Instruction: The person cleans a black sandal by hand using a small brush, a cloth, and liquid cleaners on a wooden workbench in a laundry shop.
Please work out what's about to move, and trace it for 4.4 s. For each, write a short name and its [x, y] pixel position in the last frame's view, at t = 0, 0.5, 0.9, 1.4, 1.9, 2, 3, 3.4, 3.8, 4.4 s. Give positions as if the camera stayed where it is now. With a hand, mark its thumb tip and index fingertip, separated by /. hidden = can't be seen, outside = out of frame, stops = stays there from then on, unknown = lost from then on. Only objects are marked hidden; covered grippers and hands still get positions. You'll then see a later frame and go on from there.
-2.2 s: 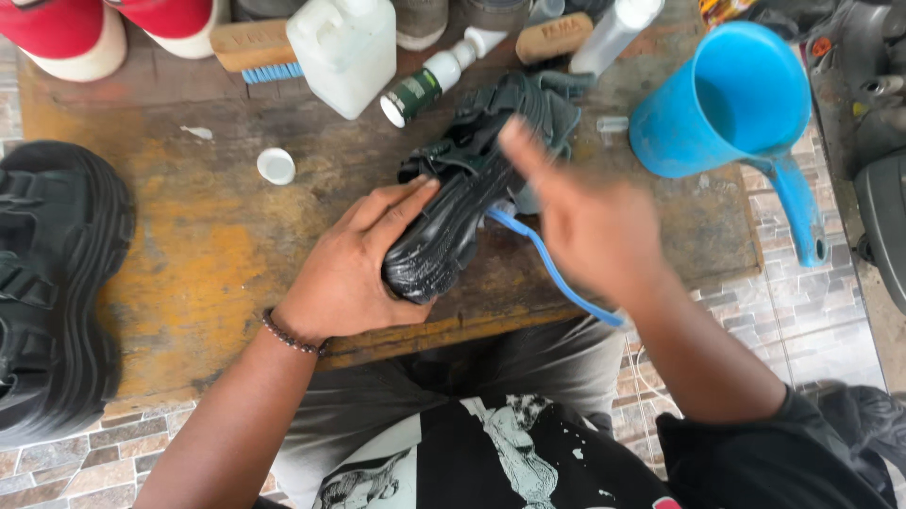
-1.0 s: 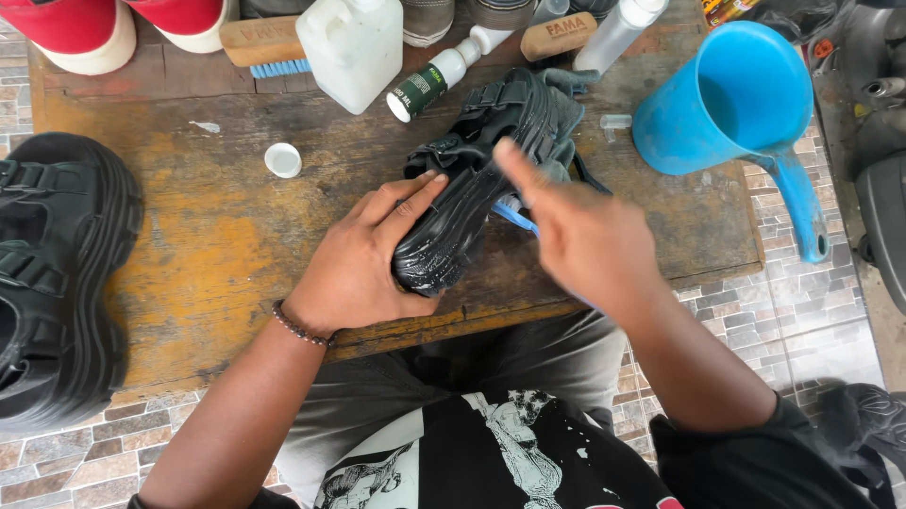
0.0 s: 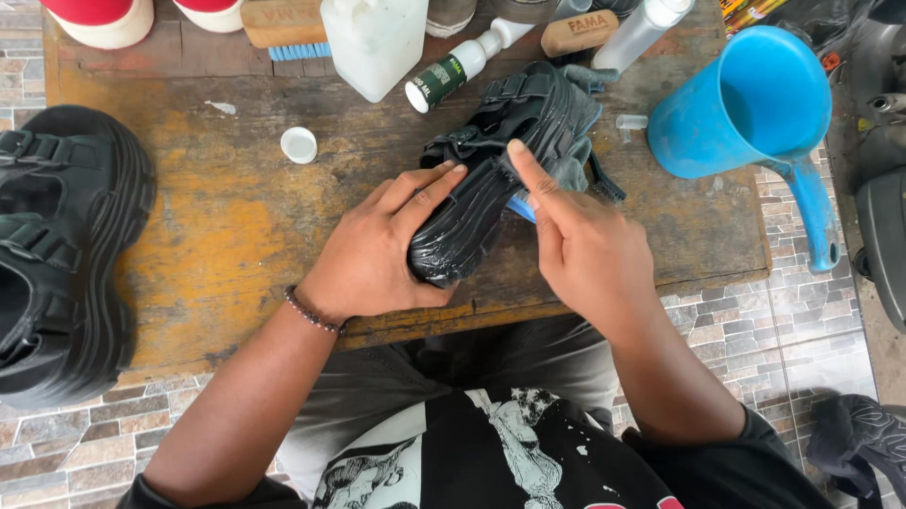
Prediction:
small black brush: [515, 212] [569, 142] [574, 142] [566, 147] [525, 231] [515, 252] hidden hidden [533, 220] [544, 174]
right hand: [548, 207]/[518, 156] [574, 186]/[582, 124] [587, 166]/[577, 122] [585, 175]/[570, 128] [539, 255]/[500, 199] [527, 275]/[476, 223] [556, 206]/[506, 170] [557, 201]/[512, 163] [536, 245]/[524, 199] [557, 209]/[553, 148]

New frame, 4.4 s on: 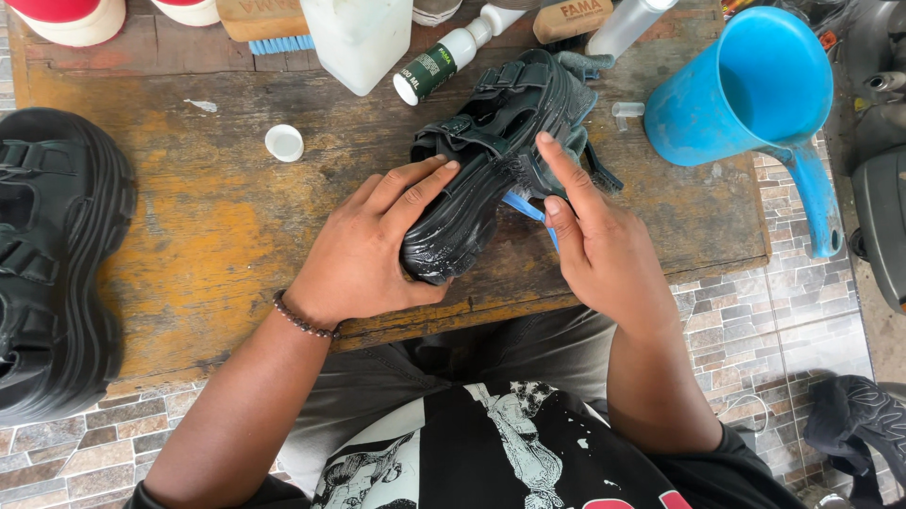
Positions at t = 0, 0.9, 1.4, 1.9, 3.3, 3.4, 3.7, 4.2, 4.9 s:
small black brush: [538, 170] [480, 189] hidden hidden [478, 268] [480, 266] [485, 251] [491, 241] [494, 242]
right hand: [552, 206]/[547, 143] [533, 221]/[492, 184] [516, 272]/[455, 246] [527, 271]/[482, 241] [505, 273]/[442, 248] [496, 286]/[432, 265] [497, 264]/[439, 247] [517, 249]/[449, 239] [518, 256]/[449, 245]

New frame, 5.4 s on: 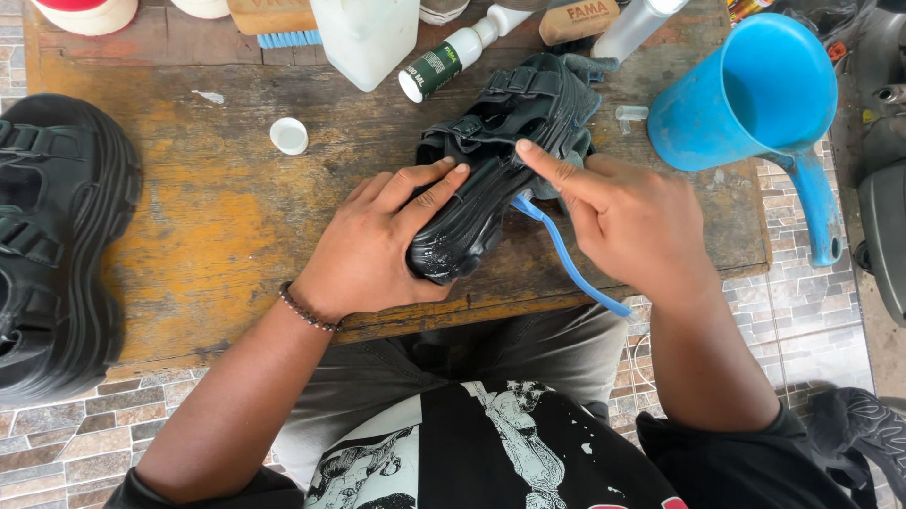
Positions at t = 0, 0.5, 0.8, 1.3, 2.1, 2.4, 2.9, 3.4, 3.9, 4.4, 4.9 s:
small black brush: [499, 236] [504, 234] [498, 245] [545, 154] [471, 269] [476, 262] [483, 252] [491, 242] [469, 265] [475, 248] [496, 210]
right hand: [574, 174]/[528, 147] [526, 256]/[459, 226] [513, 261]/[453, 238] [588, 187]/[551, 144] [480, 288]/[426, 267] [523, 247]/[481, 213] [493, 277]/[445, 259] [504, 253]/[523, 270] [480, 283]/[521, 293] [481, 264]/[533, 283] [508, 225]/[558, 252]

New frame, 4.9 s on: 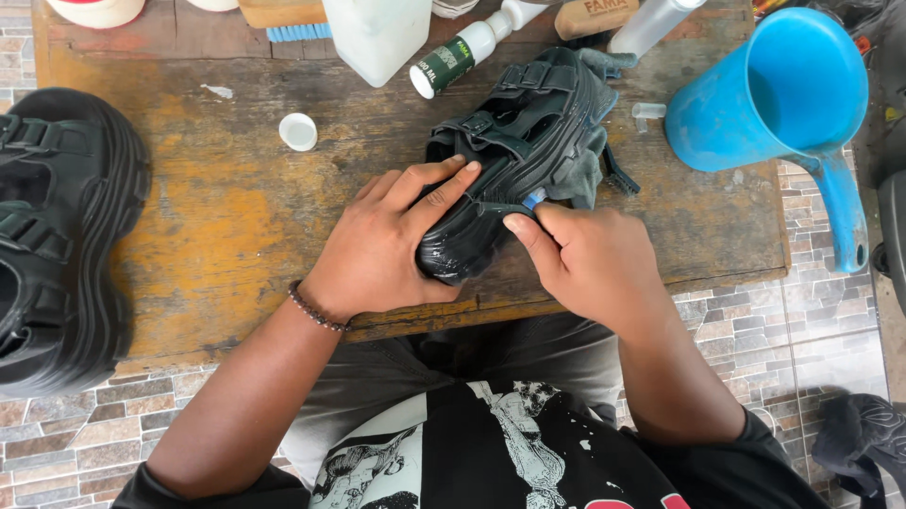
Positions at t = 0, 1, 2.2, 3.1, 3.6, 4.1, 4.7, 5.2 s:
small black brush: [507, 211] [555, 212] [511, 195] [482, 204] [453, 270] [486, 224] [507, 187] [519, 156]
right hand: [519, 226]/[570, 254] [561, 232]/[552, 200] [556, 237]/[517, 212] [538, 227]/[496, 201] [507, 282]/[454, 266] [538, 245]/[499, 217] [559, 220]/[519, 180] [577, 180]/[539, 146]

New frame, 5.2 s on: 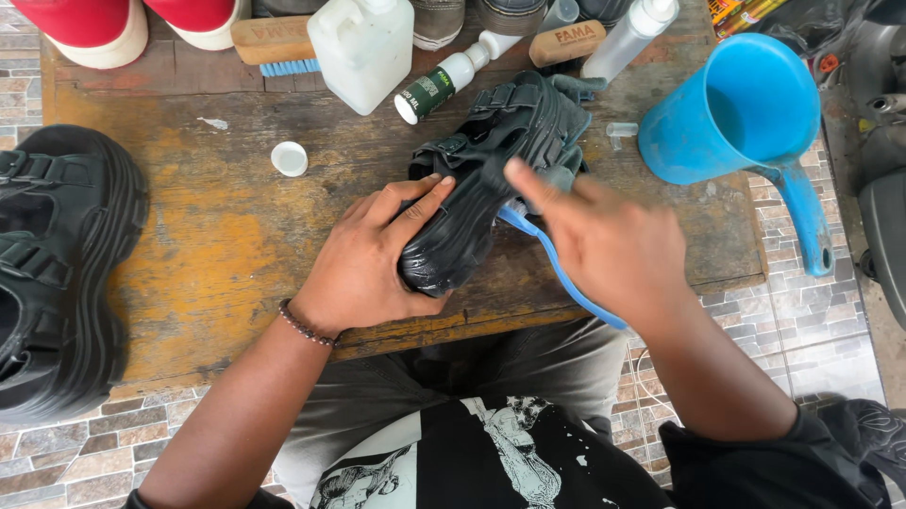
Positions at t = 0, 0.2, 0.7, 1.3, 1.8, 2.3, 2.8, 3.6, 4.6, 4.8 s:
small black brush: [498, 175] [470, 230] [530, 164] [488, 186] [484, 287] [487, 183] [460, 253] [453, 237] [450, 266] [477, 186]
right hand: [554, 196]/[516, 165] [524, 252]/[480, 227] [575, 197]/[545, 156] [544, 219]/[508, 184] [509, 292]/[451, 278] [543, 214]/[508, 182] [530, 273]/[471, 252] [519, 257]/[469, 236] [518, 273]/[457, 262] [540, 209]/[497, 182]

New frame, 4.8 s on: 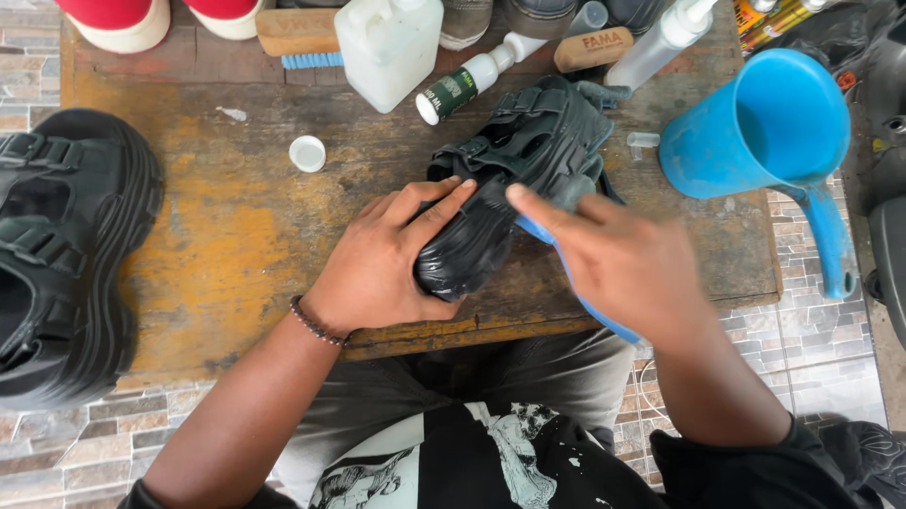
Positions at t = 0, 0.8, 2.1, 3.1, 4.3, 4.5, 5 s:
black platform sandal: [501, 180] [502, 179] [501, 180] [478, 164] [538, 141] [455, 202] [453, 170]
small black brush: [498, 194] [467, 285] [545, 188] hidden [684, 344] stops
grey-green cloth: [575, 181] [575, 181] [575, 181] [580, 190] [480, 202] [560, 162] [518, 185]
left hand: [456, 302]/[470, 185] [453, 304]/[471, 187] [462, 295]/[472, 183] [416, 243]/[409, 158] [433, 244]/[425, 189] [446, 250]/[439, 185] [452, 247]/[448, 185]
right hand: [560, 220]/[519, 191] [535, 293]/[482, 279] [590, 208]/[556, 172] [564, 226]/[554, 172] [431, 276]/[419, 253] [542, 204]/[537, 178] [444, 279]/[438, 247]

